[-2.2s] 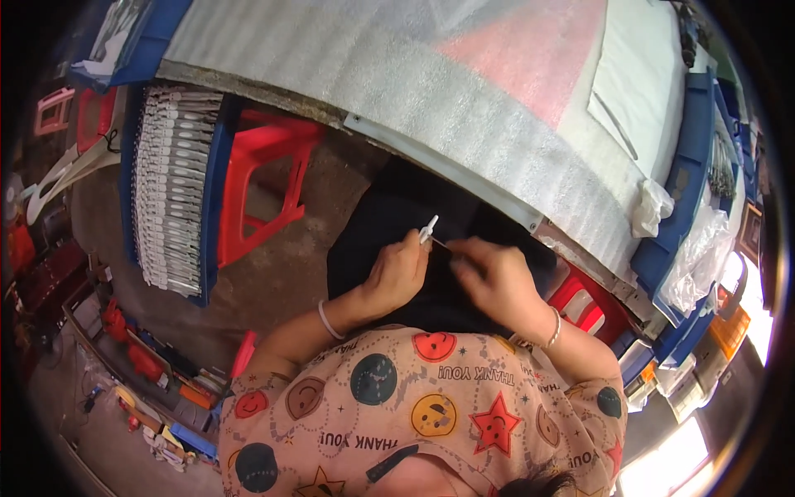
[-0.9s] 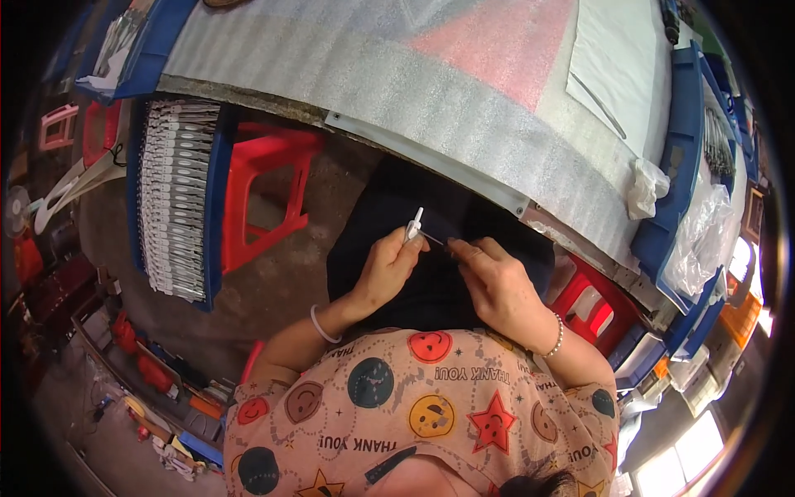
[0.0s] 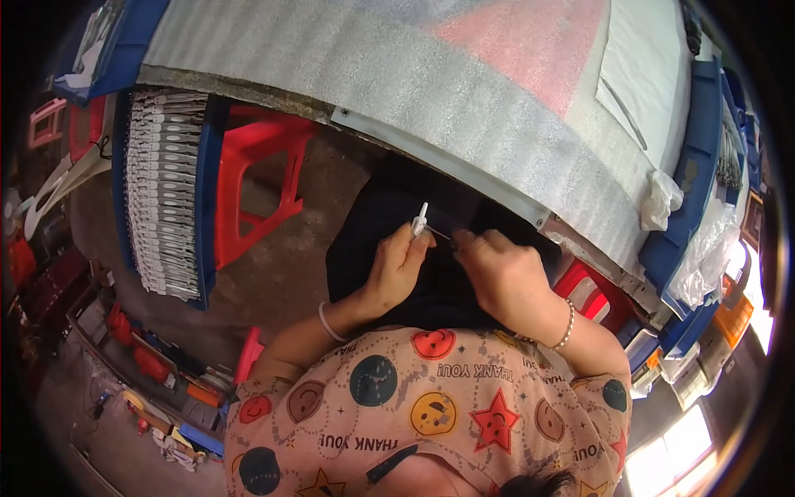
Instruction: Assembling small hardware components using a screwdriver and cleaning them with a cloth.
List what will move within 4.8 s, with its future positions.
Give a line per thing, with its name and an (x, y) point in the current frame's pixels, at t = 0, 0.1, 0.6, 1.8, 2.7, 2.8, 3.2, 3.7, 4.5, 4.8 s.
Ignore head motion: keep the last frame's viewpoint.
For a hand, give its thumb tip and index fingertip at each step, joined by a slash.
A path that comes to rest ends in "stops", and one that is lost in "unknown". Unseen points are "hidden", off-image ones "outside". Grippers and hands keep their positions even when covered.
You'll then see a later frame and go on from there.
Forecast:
metal drawing compass with white head: (419, 226) (419, 227) (416, 224) (410, 262) (438, 292) (441, 295) hidden hidden (479, 310) (482, 310)
small screwdriver: (450, 240) (437, 237) (427, 231) (488, 249) stops
crumpled white cloth: (660, 200) (660, 200) (660, 200) (658, 181) (437, 268) (484, 232) (444, 279) (452, 273) (650, 209) (650, 209)
left hand: (424, 238)/(426, 244) (425, 236)/(424, 242) (421, 233)/(421, 239) (407, 248)/(447, 263) (432, 308)/(431, 300) (431, 308)/(429, 299) (440, 297)/(454, 310) (435, 305)/(443, 283) (469, 324)/(482, 333) (475, 323)/(484, 335)
right hand: (466, 263)/(458, 236) (462, 267)/(453, 243) (457, 262)/(441, 232) (655, 214)/(664, 186) (462, 295)/(450, 285) (498, 263)/(493, 246) (468, 319)/(450, 309) (471, 310)/(461, 309) (543, 300)/(547, 278) (533, 266)/(516, 270)

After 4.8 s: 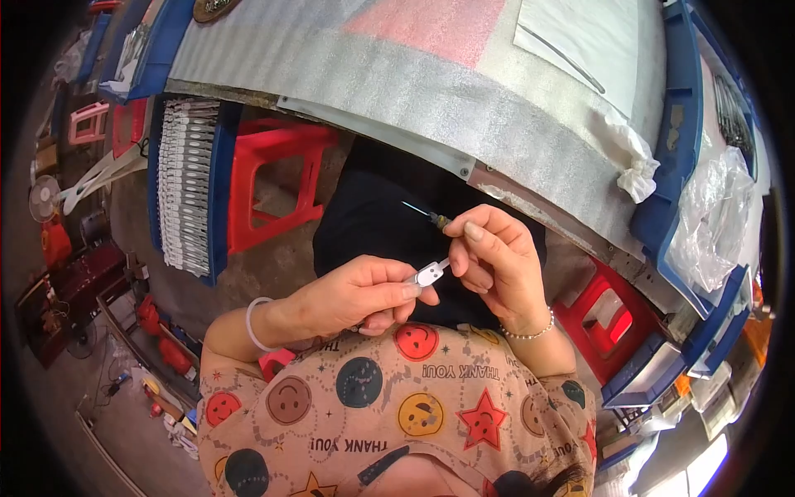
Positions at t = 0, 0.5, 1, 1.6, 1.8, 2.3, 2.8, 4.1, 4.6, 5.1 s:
metal drawing compass with white head: (425, 276) (414, 279) (441, 257) (453, 241) (438, 245) (377, 227) (273, 191) (196, 189) hidden hidden
left hand: (415, 288)/(429, 306) (407, 294)/(426, 303) (432, 281)/(448, 287) (450, 263)/(465, 273) (431, 270)/(450, 278) (368, 250)/(394, 253) (272, 197)/(289, 176) (222, 240)/(217, 222) (102, 386)/(88, 372) outside
right hand: (474, 225)/(454, 229) (456, 222)/(436, 230) (496, 197)/(473, 202) (502, 177)/(477, 181) (488, 181)/(462, 185) (431, 178)/(426, 144) (282, 214)/(279, 205) (203, 186)/(194, 183) (318, 226)/(309, 216) (392, 229)/(385, 214)

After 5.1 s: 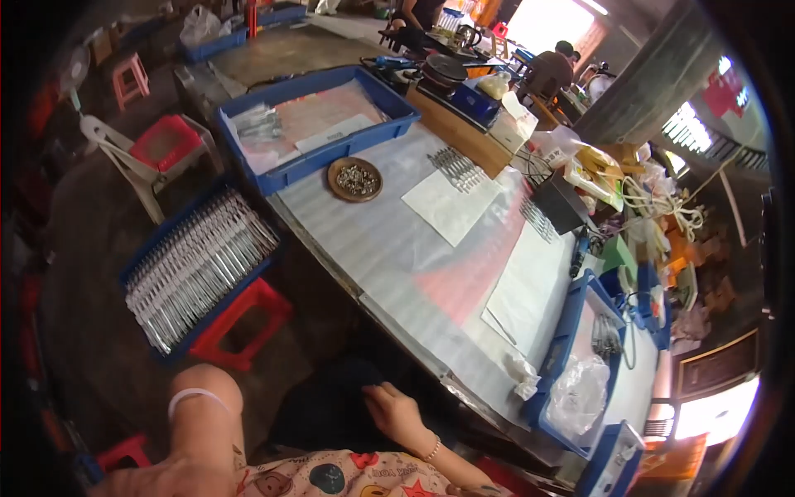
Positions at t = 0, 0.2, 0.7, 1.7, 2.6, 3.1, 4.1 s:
metal drawing compass with white head: hidden hidden hidden (448, 173) (359, 400) (360, 409) (363, 394)
small screwdriver: hidden (377, 396) (377, 387) hidden (390, 409) (401, 404) (402, 418)
right hand: (368, 401)/(367, 390) (384, 416)/(392, 394) (382, 399)/(386, 381) (371, 403)/(372, 395) (383, 412)/(385, 401) (389, 406)/(390, 395) (404, 431)/(405, 402)

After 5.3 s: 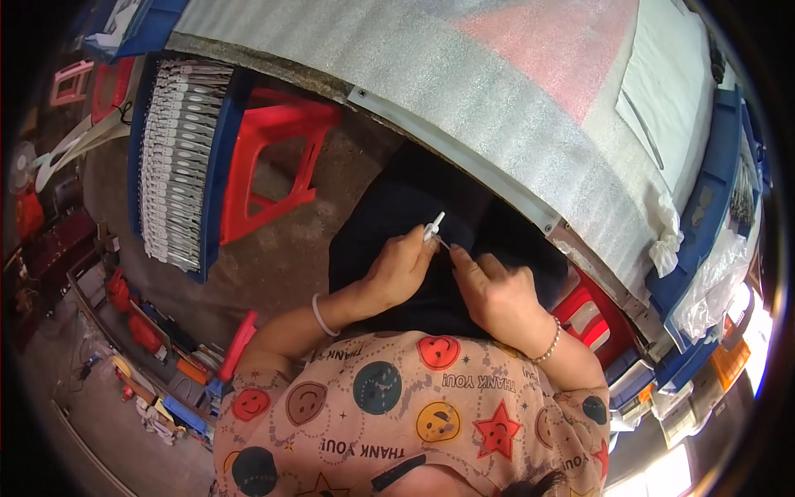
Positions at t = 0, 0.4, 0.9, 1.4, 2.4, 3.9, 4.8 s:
right hand: (466, 276)/(460, 250) (469, 279)/(449, 244) (464, 274)/(441, 236) (472, 284)/(469, 253) (459, 265)/(459, 235) (465, 295)/(459, 259) (476, 276)/(466, 245)

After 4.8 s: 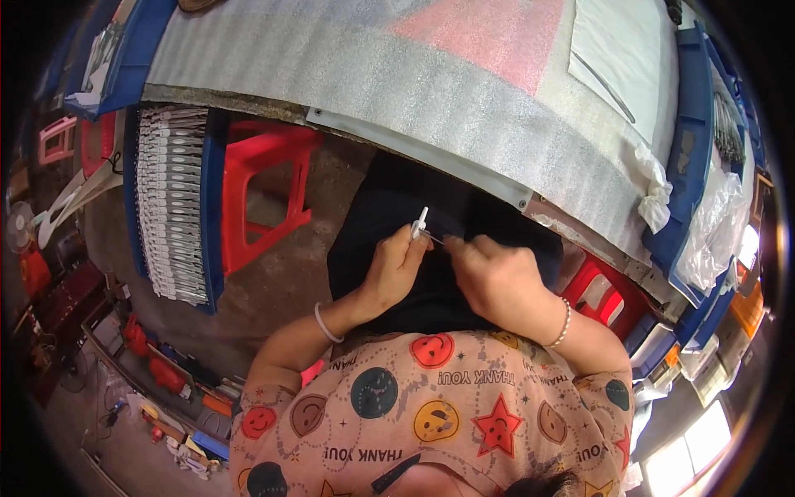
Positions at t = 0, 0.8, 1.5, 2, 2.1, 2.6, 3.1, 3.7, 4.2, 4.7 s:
right hand: (468, 266)/(453, 238) (462, 260)/(453, 241) (456, 270)/(438, 242) (456, 264)/(430, 231) (459, 265)/(429, 230) (451, 265)/(442, 233) (465, 279)/(447, 250) (462, 264)/(445, 244) (459, 264)/(437, 238) (461, 264)/(436, 231)

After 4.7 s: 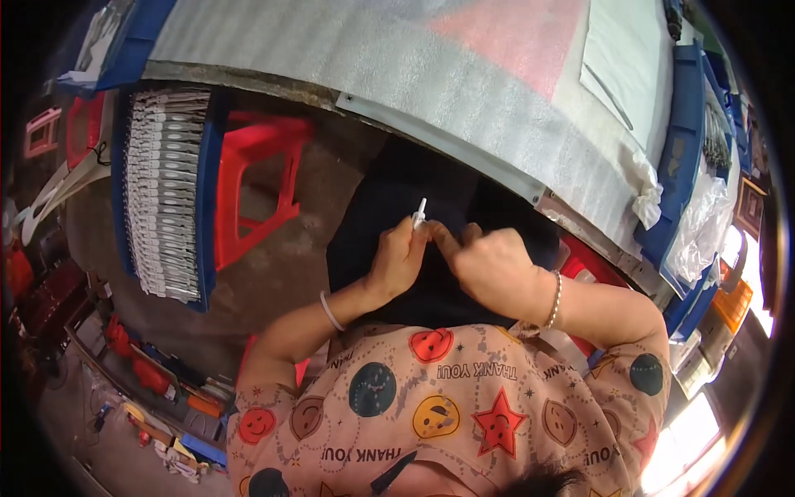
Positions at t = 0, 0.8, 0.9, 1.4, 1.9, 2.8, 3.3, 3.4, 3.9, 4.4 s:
metal drawing compass with white head: (417, 220) (405, 234) (420, 241) (441, 236) (436, 239) (434, 235) (432, 241) (430, 241) (420, 250) (412, 239)
small screwdriver: hidden (440, 240) (446, 242) (469, 249) (491, 257) stops
left hand: (424, 228)/(423, 232) (419, 238)/(428, 228) (433, 252)/(438, 236) (435, 252)/(433, 241) (425, 252)/(426, 240) (423, 248)/(422, 242) (418, 258)/(420, 244) (417, 259)/(419, 245) (420, 253)/(432, 248) (403, 236)/(424, 240)
right hand: (466, 258)/(441, 227) (457, 265)/(450, 245) (425, 273)/(422, 260) (422, 270)/(421, 274) (418, 276)/(424, 288) (415, 269)/(423, 284) (415, 277)/(413, 289) (414, 278)/(413, 290) (409, 279)/(405, 285) (486, 256)/(475, 255)

